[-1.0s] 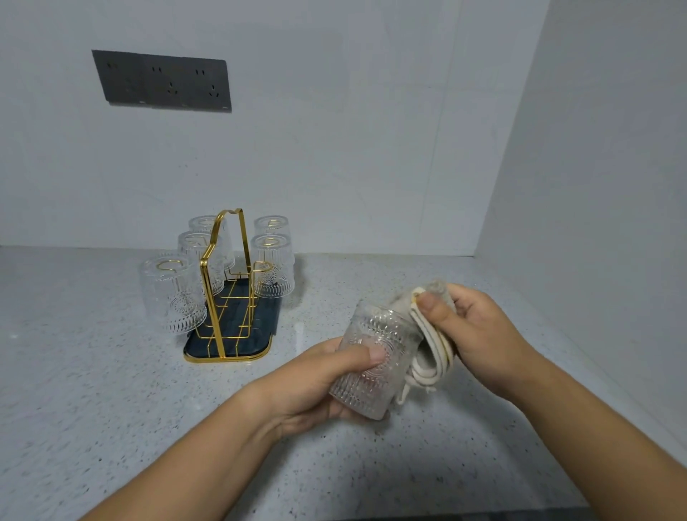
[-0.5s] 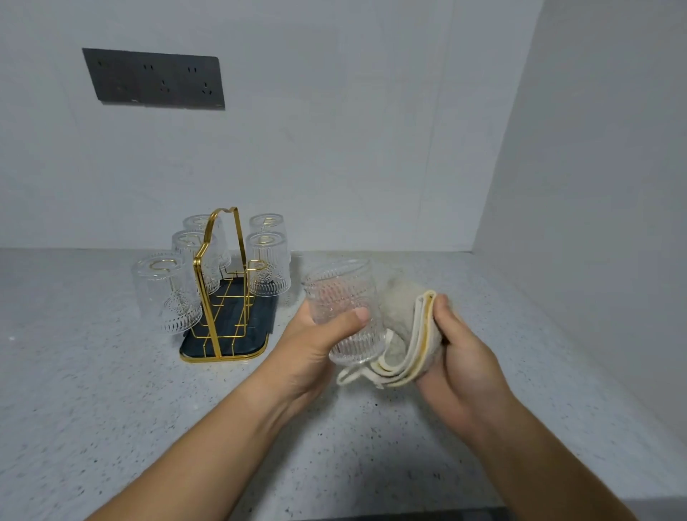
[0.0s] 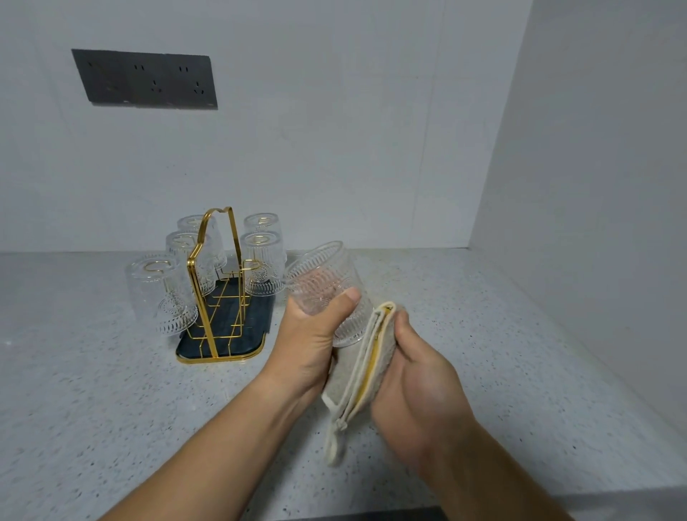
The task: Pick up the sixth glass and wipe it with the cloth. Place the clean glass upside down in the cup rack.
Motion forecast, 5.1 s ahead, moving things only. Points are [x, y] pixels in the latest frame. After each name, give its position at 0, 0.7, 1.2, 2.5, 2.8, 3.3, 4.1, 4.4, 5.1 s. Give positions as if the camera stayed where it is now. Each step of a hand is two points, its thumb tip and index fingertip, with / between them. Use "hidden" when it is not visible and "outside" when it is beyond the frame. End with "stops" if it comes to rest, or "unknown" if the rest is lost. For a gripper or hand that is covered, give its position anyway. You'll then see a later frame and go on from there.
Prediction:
clear ribbed drinking glass: [328, 292] [342, 296] [352, 297] [329, 314] [322, 324] [311, 305] [297, 266] [270, 255] [254, 284]
gray cloth with yellow trim: [360, 365] [377, 357] [374, 378] [395, 342] [404, 379] [400, 386] stops
left hand: [364, 294]/[355, 275] [380, 304]/[366, 280] [388, 315]/[350, 282] [361, 310]/[337, 293] [352, 321]/[333, 307] [332, 300]/[324, 285] [257, 292]/[275, 306] [231, 288]/[250, 325] [198, 260]/[225, 254]
right hand: [393, 310]/[351, 307] [395, 305]/[371, 288] [391, 315]/[357, 312] [393, 328]/[386, 303] [359, 382]/[359, 355] [335, 314]/[306, 314] [284, 257]/[308, 254] [250, 255]/[279, 235] [229, 292]/[253, 251]

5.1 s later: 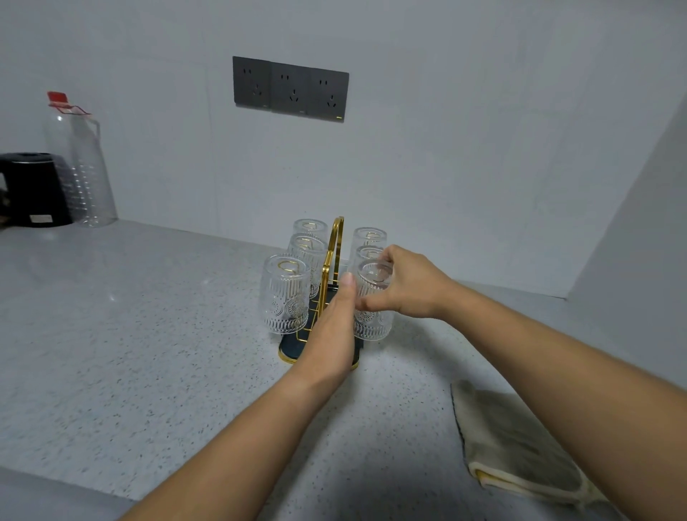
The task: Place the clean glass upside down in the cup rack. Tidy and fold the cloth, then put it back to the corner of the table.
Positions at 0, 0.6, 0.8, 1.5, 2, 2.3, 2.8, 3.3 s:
gray cloth with yellow trim: [515, 444] [515, 444] [515, 444] [515, 444] [515, 447] [516, 446] [580, 459] [680, 486]
left hand: [349, 272]/[369, 270] [345, 277]/[361, 271] [344, 279]/[362, 268] [420, 354]/[424, 373] [496, 410]/[451, 371] [494, 406]/[496, 405] [577, 423]/[560, 426] [653, 439]/[640, 438]
right hand: [354, 305]/[376, 268] [349, 315]/[371, 268] [348, 319]/[371, 266] [481, 377]/[481, 370] [510, 420]/[504, 408] [518, 410]/[517, 389] [612, 416]/[618, 436] outside

